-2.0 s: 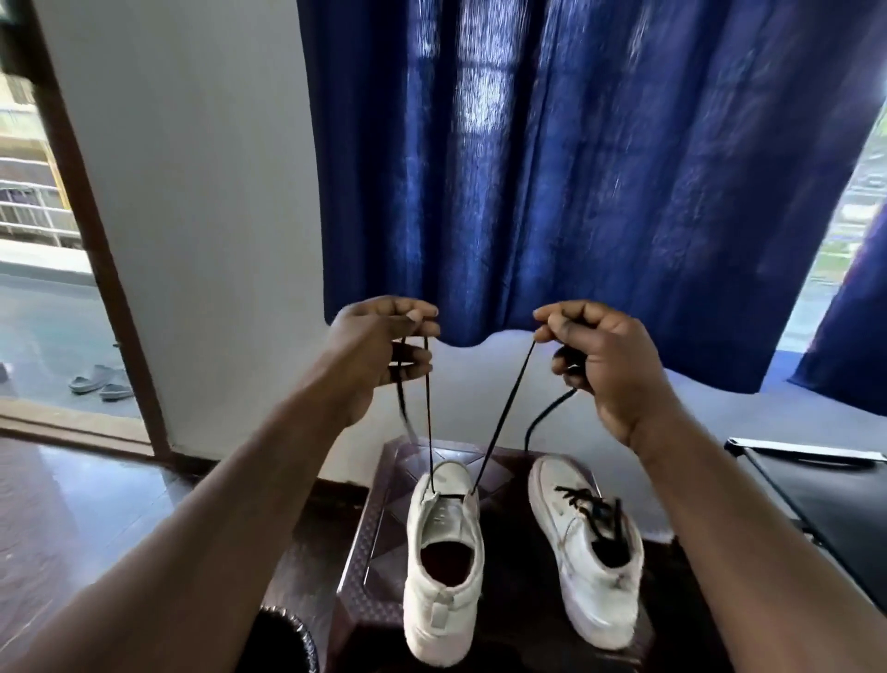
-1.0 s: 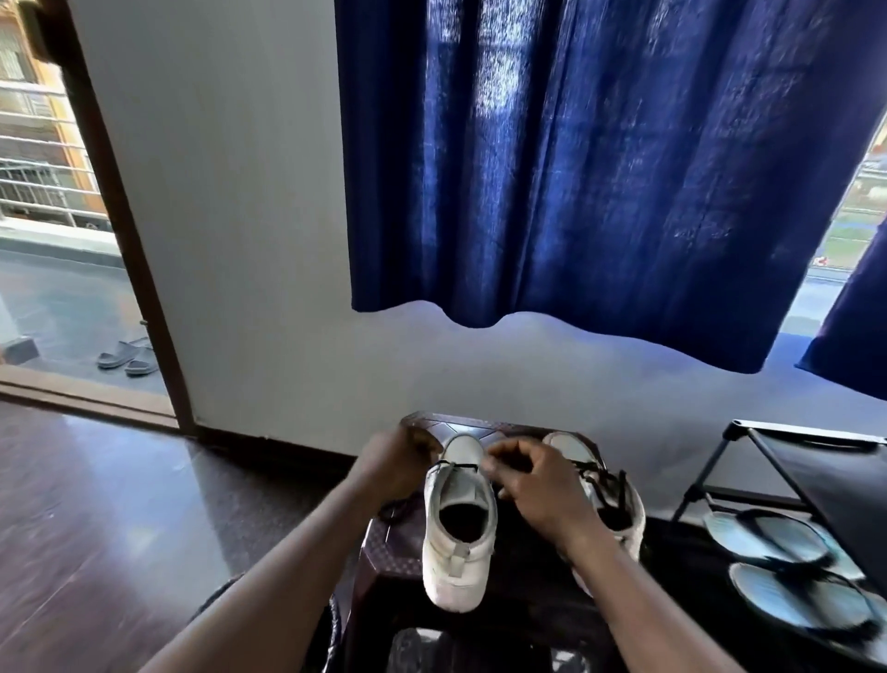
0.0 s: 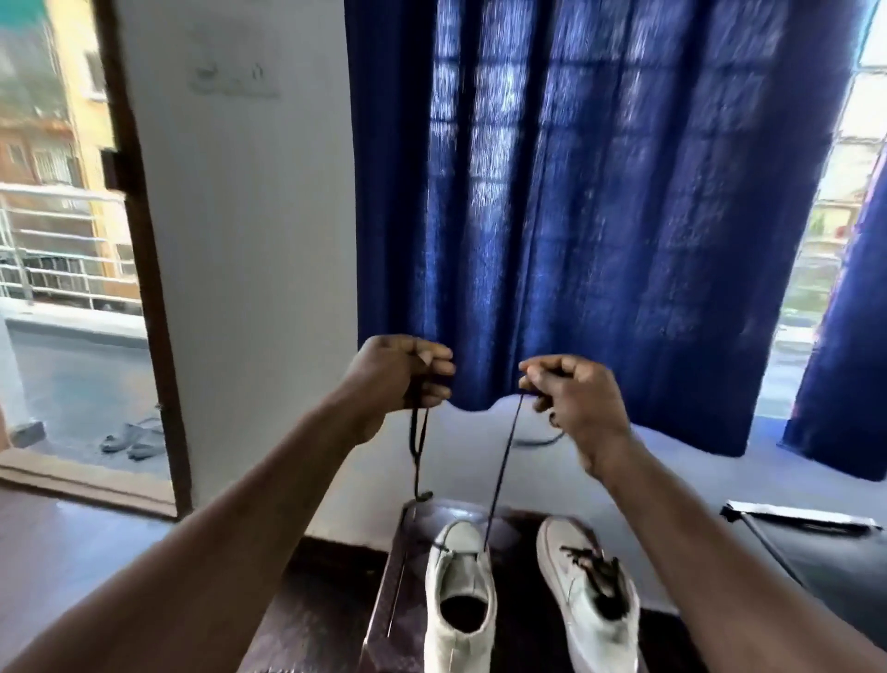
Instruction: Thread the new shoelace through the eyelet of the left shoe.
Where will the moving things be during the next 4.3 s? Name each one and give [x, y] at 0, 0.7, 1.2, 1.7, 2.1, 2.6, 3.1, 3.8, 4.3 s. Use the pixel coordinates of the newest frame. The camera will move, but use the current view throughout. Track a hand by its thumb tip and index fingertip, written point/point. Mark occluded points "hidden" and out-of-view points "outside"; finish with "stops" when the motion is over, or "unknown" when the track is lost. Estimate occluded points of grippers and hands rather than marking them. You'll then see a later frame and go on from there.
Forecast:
white sneaker: [460, 611] [460, 611] [460, 611] [473, 657] outside [482, 655] [499, 645] stops
black shoelace: [464, 551] [539, 458] [555, 472] [516, 558] [510, 562] [504, 556] [527, 462] [523, 423] [530, 418]
left hand: [421, 361]/[443, 362] [462, 252]/[498, 243] [484, 338]/[482, 351] [525, 601]/[490, 598] [518, 595]/[488, 586] [495, 563]/[488, 570] [474, 266]/[501, 255] [516, 177]/[520, 192] [492, 94]/[500, 107]
right hand: [536, 374]/[523, 372] [589, 273]/[560, 272] [573, 349]/[567, 365] [539, 576]/[536, 584] [544, 593]/[535, 593] [535, 540]/[531, 546] [572, 247]/[559, 244] [575, 199]/[565, 191] [565, 215]/[550, 202]

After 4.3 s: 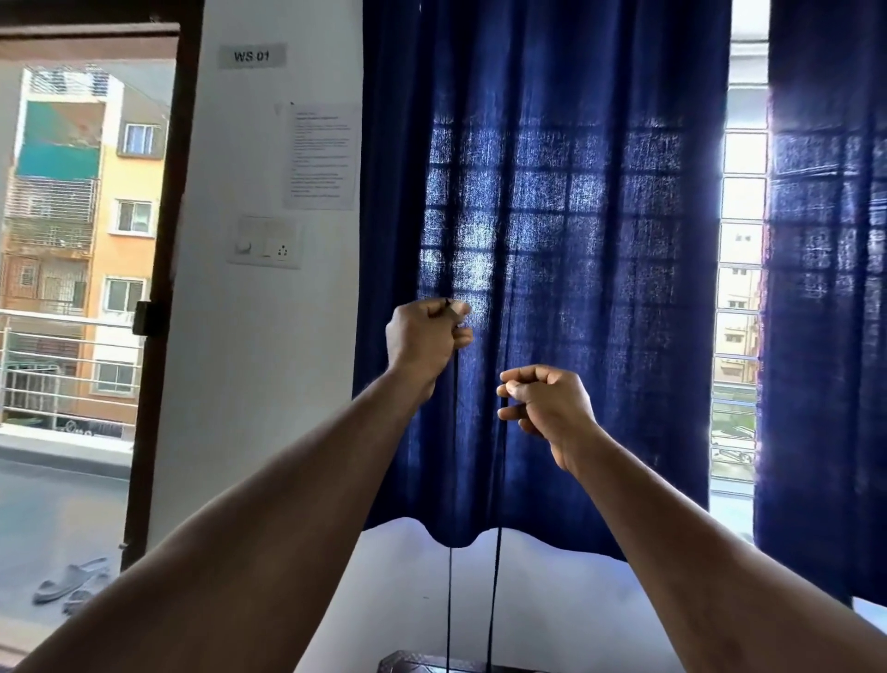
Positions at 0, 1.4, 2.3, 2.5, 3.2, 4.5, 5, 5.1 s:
black shoelace: [496, 562] [504, 549] [500, 557] [498, 560] [490, 633] outside stops
left hand: [459, 307]/[465, 314] [491, 340]/[483, 343] [481, 338]/[473, 342] [483, 341]/[475, 343] [444, 545]/[442, 534] outside outside outside
right hand: [515, 389]/[503, 380] [534, 328]/[523, 332] [527, 323]/[511, 325] [523, 323]/[509, 325] [473, 550]/[479, 553] outside outside outside

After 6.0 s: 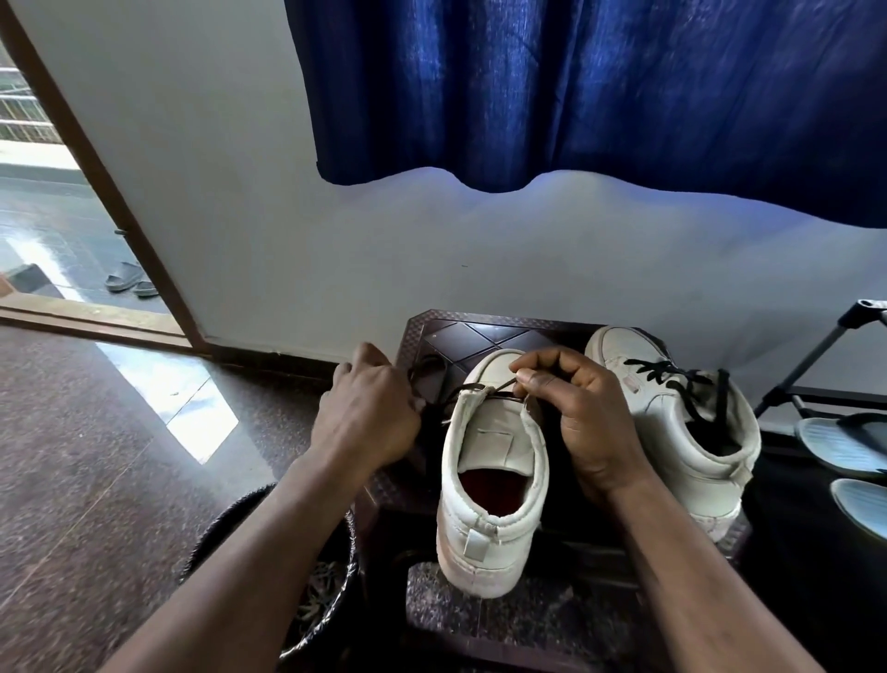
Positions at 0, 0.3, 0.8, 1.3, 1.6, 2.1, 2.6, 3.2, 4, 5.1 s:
left hand: [421, 397]/[413, 396] [476, 400]/[477, 395] [474, 395]/[479, 394] [476, 399]/[477, 401] [421, 398]/[420, 400] [427, 397]/[432, 408] [468, 392]/[465, 403] [470, 397]/[470, 400] [466, 388]/[462, 403] [467, 388]/[472, 381]
right hand: [520, 377]/[514, 370] [520, 377]/[512, 369] [523, 372]/[515, 368] [544, 359]/[536, 348] [539, 366]/[531, 353] [516, 379]/[517, 369] [529, 381]/[522, 368] [508, 384]/[507, 388] [497, 384]/[511, 399] [518, 384]/[518, 382]

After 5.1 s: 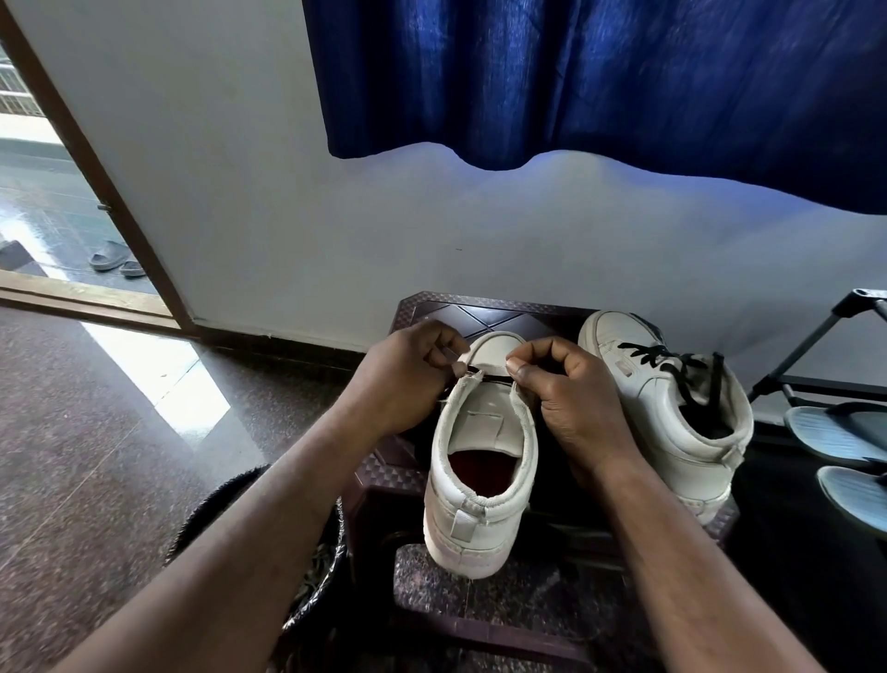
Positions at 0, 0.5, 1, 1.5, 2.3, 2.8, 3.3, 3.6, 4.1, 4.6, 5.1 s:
black shoelace: [493, 377] [483, 371] [497, 364] [515, 351] [512, 362] [495, 360] [493, 364] [497, 365] [482, 353] [478, 353] [497, 378]
left hand: [458, 370]/[463, 362] [487, 320]/[489, 300] [477, 348]/[479, 342] [494, 358]/[497, 370] [511, 347]/[512, 354] [451, 365]/[464, 359] [493, 311]/[493, 311] [512, 318]/[507, 329] [497, 311]/[504, 304] [442, 347]/[433, 354] [507, 327]/[515, 347]
right hand: [510, 367]/[510, 364] [484, 355]/[481, 340] [539, 324]/[536, 326] [596, 311]/[594, 304] [532, 326]/[541, 316] [587, 301]/[585, 322] [552, 319]/[543, 328] [529, 330]/[521, 348] [543, 322]/[532, 332] [540, 324]/[534, 335] [502, 343]/[516, 353]

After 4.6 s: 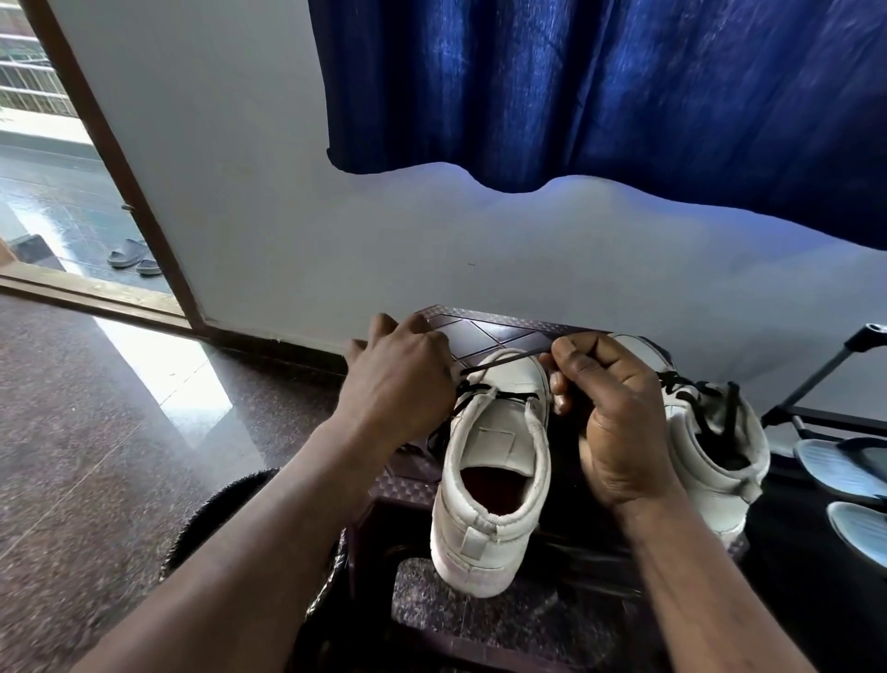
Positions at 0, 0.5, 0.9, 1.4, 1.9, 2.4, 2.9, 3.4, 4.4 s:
black shoelace: [492, 370] [510, 396] [521, 395] [494, 392] [506, 389] [519, 398] [515, 397] [503, 379] [504, 385]
left hand: [455, 362]/[445, 368] [523, 347]/[529, 367] [525, 366]/[518, 381] [484, 368]/[489, 382] [500, 369]/[491, 379] [509, 384]/[491, 389] [517, 377]/[487, 390] [494, 378]/[482, 394] [502, 387]/[489, 403]
right hand: [555, 345]/[550, 356] [517, 362]/[530, 372] [535, 347]/[542, 372] [502, 373]/[508, 377] [542, 388]/[527, 398] [545, 385]/[531, 397] [546, 385]/[528, 393] [521, 368]/[508, 389] [551, 351]/[543, 368]

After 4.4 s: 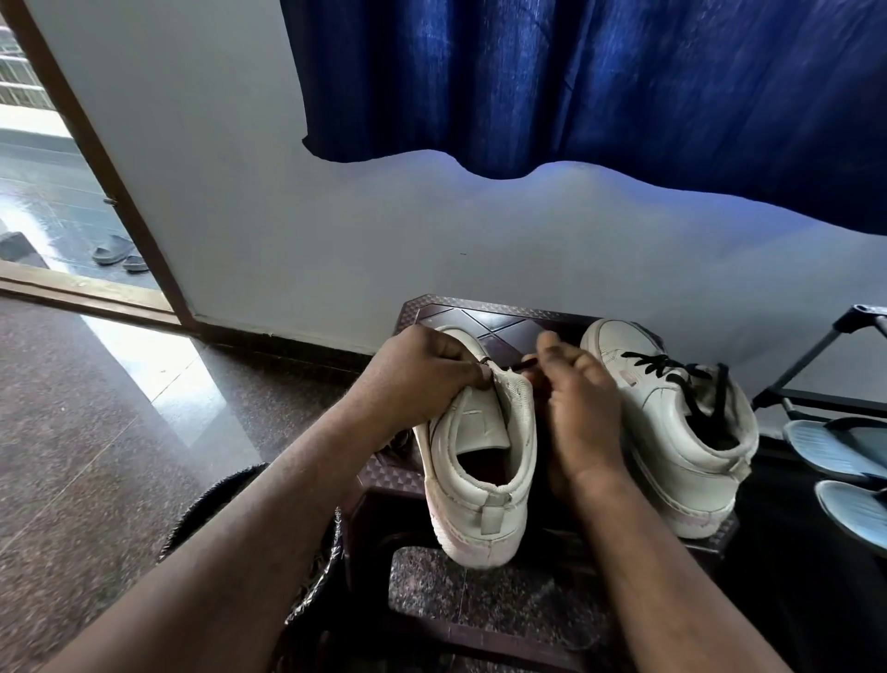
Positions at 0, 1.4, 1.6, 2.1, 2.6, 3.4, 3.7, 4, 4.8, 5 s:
black shoelace: [495, 372] [491, 371] [487, 366] [490, 367] [481, 367] [464, 369] stops
left hand: [492, 374]/[480, 390] [488, 362]/[486, 379] [490, 362]/[485, 378] [487, 353]/[478, 372] [486, 340]/[462, 370] [463, 335]/[458, 331] [462, 335]/[456, 332] [455, 340]/[451, 342] [450, 367]/[449, 347] [447, 366]/[445, 350]
right hand: [542, 337]/[533, 353] [572, 317]/[574, 346] [487, 363]/[492, 384] [500, 357]/[501, 367] [492, 353]/[493, 373] [523, 346]/[525, 371] [521, 346]/[522, 359] [533, 348]/[534, 362] [488, 361]/[495, 369] [515, 356]/[521, 358]

